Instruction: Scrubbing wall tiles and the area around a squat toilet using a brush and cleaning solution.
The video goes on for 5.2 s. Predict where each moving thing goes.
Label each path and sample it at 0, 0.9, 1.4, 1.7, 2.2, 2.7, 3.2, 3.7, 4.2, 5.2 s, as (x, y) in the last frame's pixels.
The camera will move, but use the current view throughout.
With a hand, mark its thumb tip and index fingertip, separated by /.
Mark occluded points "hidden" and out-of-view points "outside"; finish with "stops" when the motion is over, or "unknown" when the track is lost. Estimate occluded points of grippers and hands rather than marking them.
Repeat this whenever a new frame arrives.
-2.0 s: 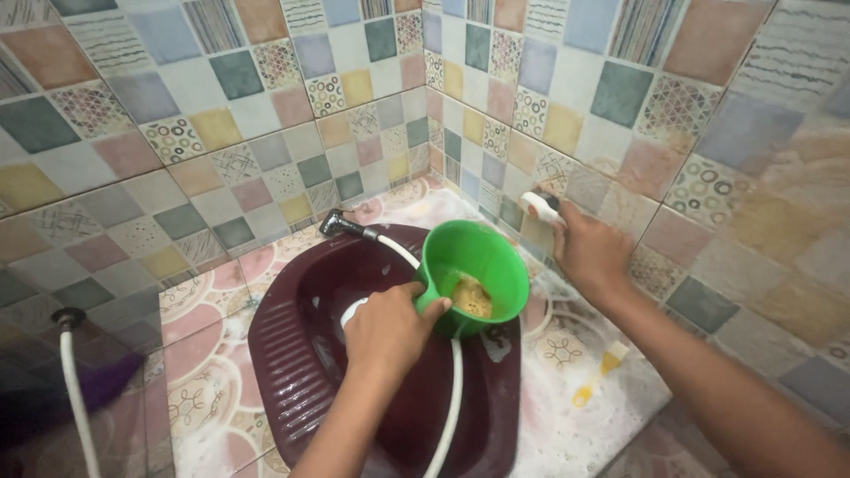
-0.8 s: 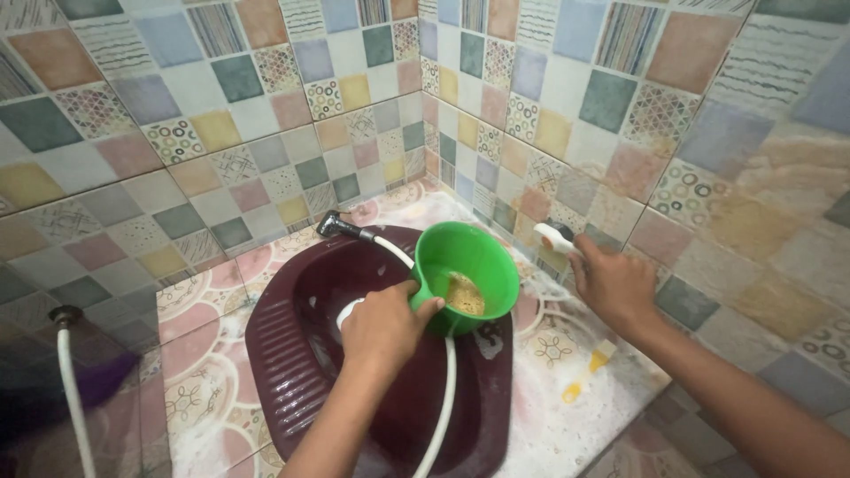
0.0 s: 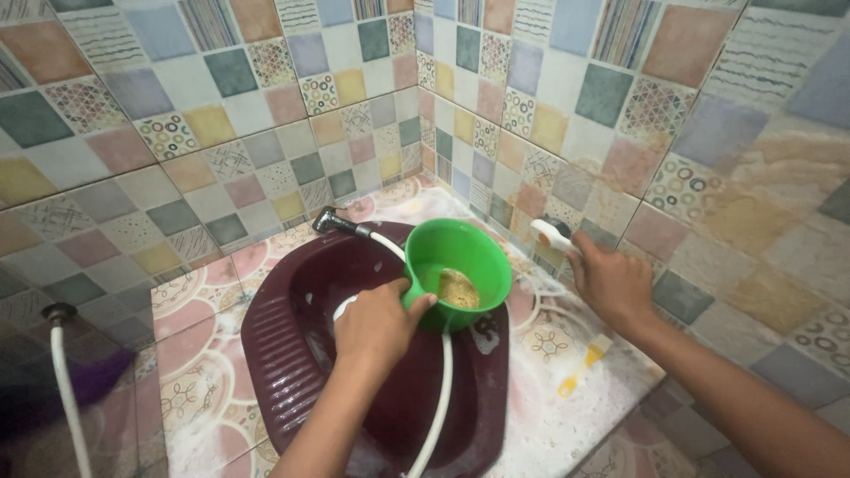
green plastic water dipper: (456, 274) (454, 274) (454, 273) (455, 274) (448, 275) (485, 279) (574, 278) (736, 407) (848, 463) (703, 343)
white scrub brush with orange dot: (555, 236) (553, 235) (553, 238) (554, 246) (605, 249) (683, 252) outside outside outside outside
left hand: (433, 296)/(409, 286) (432, 295)/(407, 284) (433, 295)/(407, 287) (432, 296)/(407, 286) (424, 296)/(401, 292) (447, 283)/(427, 307) (519, 276)/(484, 310) (658, 372)/(604, 374) (765, 424)/(694, 410) (627, 316)/(594, 339)
right hand: (568, 257)/(578, 246) (566, 258)/(570, 243) (567, 261)/(570, 246) (570, 268)/(573, 256) (625, 278)/(631, 260) (715, 293)/(720, 278) outside outside/(835, 463) outside outside

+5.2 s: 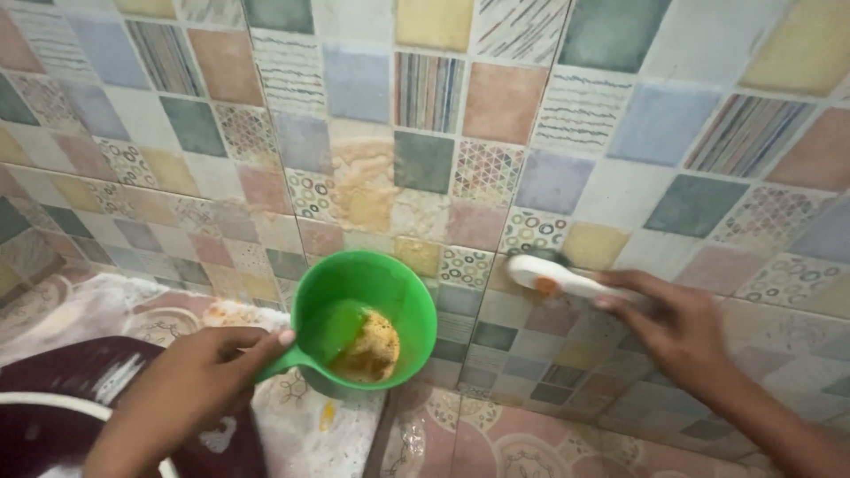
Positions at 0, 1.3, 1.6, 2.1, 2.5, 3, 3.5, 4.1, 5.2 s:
green plastic water dipper: (361, 323) (376, 327) (368, 325) (364, 324) (359, 324) (346, 330) (338, 329) (317, 326) (300, 321)
white scrub brush with orange dot: (564, 281) (632, 243) (570, 255) (579, 260) (540, 216) (557, 215) (489, 182) (452, 185) (421, 213)
left hand: (285, 340)/(276, 373) (295, 336)/(286, 374) (299, 331)/(278, 380) (290, 330)/(277, 365) (281, 333)/(275, 370) (275, 336)/(260, 380) (265, 336)/(244, 383) (247, 338)/(227, 387) (226, 332)/(206, 378)
right hand: (606, 309)/(602, 278) (663, 285)/(667, 262) (609, 282)/(610, 256) (607, 289)/(613, 260) (573, 242)/(577, 214) (591, 242)/(600, 215) (517, 210)/(521, 184) (485, 218)/(491, 195) (449, 245)/(458, 234)

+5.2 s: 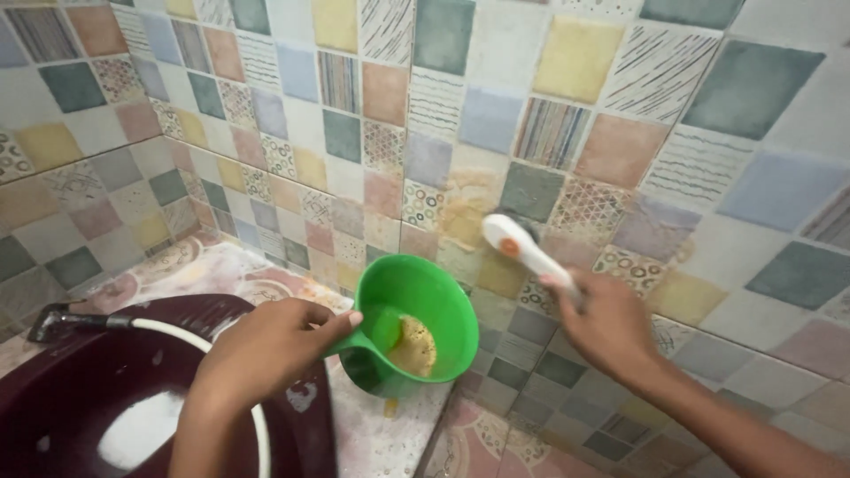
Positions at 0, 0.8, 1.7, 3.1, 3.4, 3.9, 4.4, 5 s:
green plastic water dipper: (413, 323) (415, 322) (423, 333) (418, 340) (416, 342) (413, 345) (412, 344) (413, 338)
white scrub brush with orange dot: (526, 251) (550, 263) (487, 332) (463, 344) (439, 368) (439, 349) (437, 342) (430, 355)
left hand: (357, 316)/(327, 352) (358, 313)/(320, 359) (375, 341)/(324, 363) (374, 357)/(343, 365) (372, 359)/(338, 369) (371, 363)/(335, 371) (372, 363)/(338, 367) (374, 360)/(343, 353)
right hand: (550, 286)/(556, 278) (572, 295)/(579, 288) (508, 349)/(521, 340) (481, 355)/(500, 347) (453, 392)/(457, 343) (458, 372)/(454, 333) (451, 365)/(452, 332) (443, 369)/(451, 353)

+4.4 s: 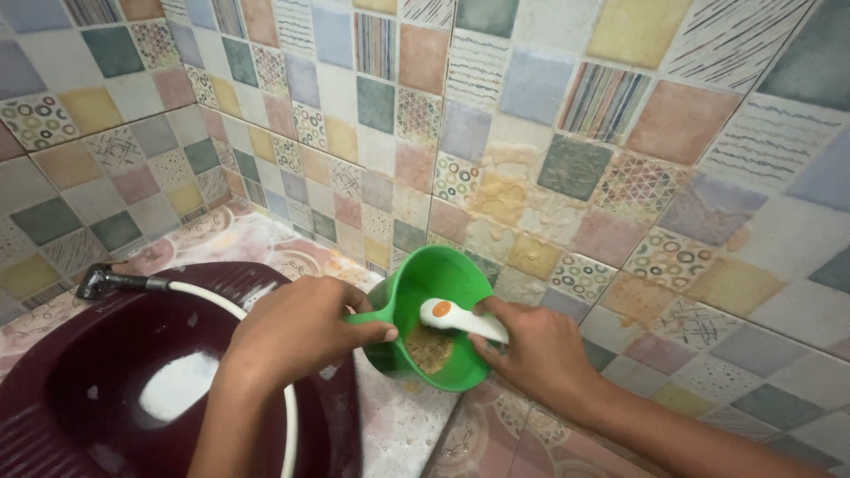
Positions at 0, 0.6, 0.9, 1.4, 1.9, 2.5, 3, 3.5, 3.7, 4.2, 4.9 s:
green plastic water dipper: (436, 319) (437, 313) (435, 314) (432, 267) (408, 265) (372, 244) (367, 243) (384, 261) (385, 263) (370, 270) (338, 293)
white scrub brush with orange dot: (460, 319) (452, 331) (435, 331) (513, 172) (533, 125) (495, 173) (493, 175) (512, 170) (551, 145) (532, 161) (491, 167)
left hand: (395, 336)/(361, 339) (398, 333)/(367, 326) (397, 329)/(366, 323) (383, 277)/(357, 313) (353, 266)/(332, 300) (318, 243)/(300, 276) (314, 243)/(295, 281) (329, 258)/(298, 300) (326, 255)/(306, 308) (308, 267)/(281, 309) (277, 294)/(266, 328)
right hand: (473, 342)/(475, 309) (465, 345)/(473, 330) (464, 333)/(470, 337) (530, 223)/(535, 194) (558, 174)/(553, 152) (529, 208)/(523, 185) (527, 207)/(522, 187) (545, 211)/(538, 182) (579, 196)/(572, 165) (557, 205)/(552, 182) (519, 208)/(518, 183)

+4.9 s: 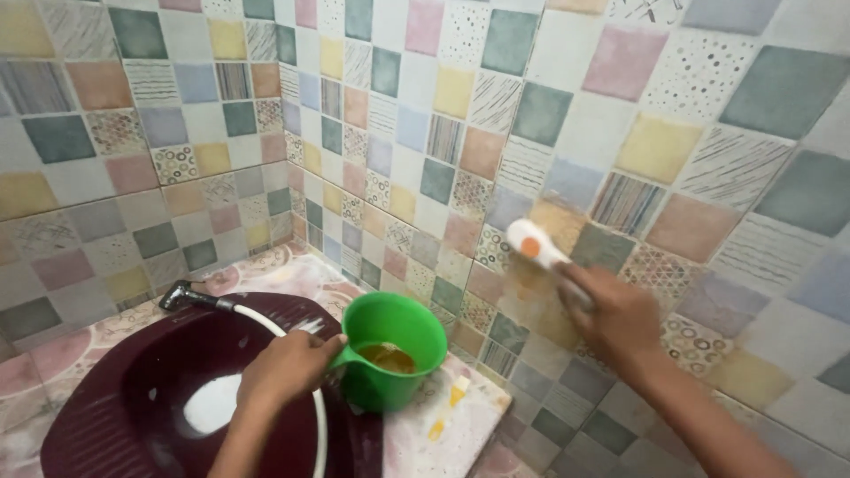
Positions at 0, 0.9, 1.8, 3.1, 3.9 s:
green plastic water dipper: (390, 347) (392, 350) (440, 375) (414, 356) (414, 356)
white scrub brush with orange dot: (542, 252) (555, 286) (534, 330) (526, 347) (498, 317)
left hand: (344, 339)/(328, 369) (347, 350)/(330, 385) (430, 368)/(401, 342) (542, 367)/(556, 365) (498, 330)/(513, 342)
right hand: (565, 291)/(565, 269) (574, 325)/(572, 306) (553, 368)/(553, 346) (547, 382)/(549, 353) (623, 463)/(624, 427)

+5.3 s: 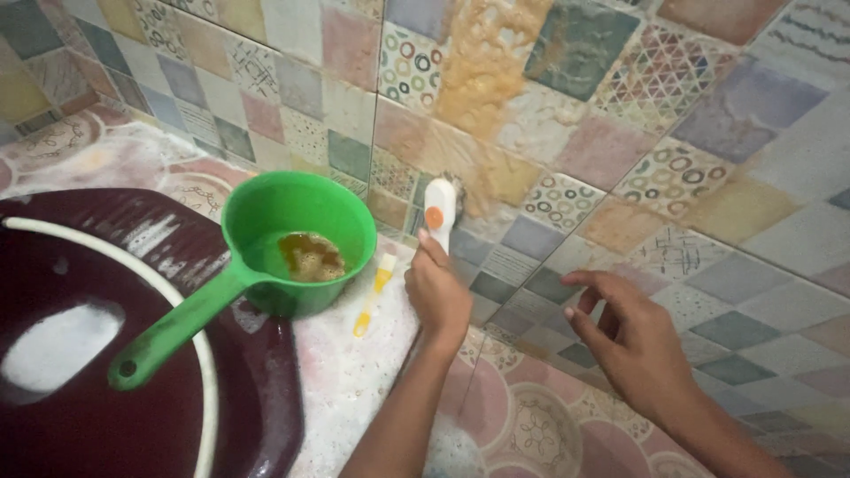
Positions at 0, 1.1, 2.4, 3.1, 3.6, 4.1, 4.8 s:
white scrub brush with orange dot: (440, 218) (435, 201) (443, 154) (442, 206) (442, 206) (433, 204) (447, 210)
left hand: (427, 234)/(444, 257) (424, 220)/(442, 244) (433, 175)/(450, 206) (429, 230)/(445, 256) (427, 225)/(442, 246) (425, 227)/(435, 245) (431, 227)/(443, 252)
right hand: (566, 317)/(568, 282) (574, 327)/(571, 290) (557, 323)/(556, 288) (554, 326)/(551, 291) (553, 329)/(551, 294) (553, 333)/(548, 298) (571, 336)/(568, 300)

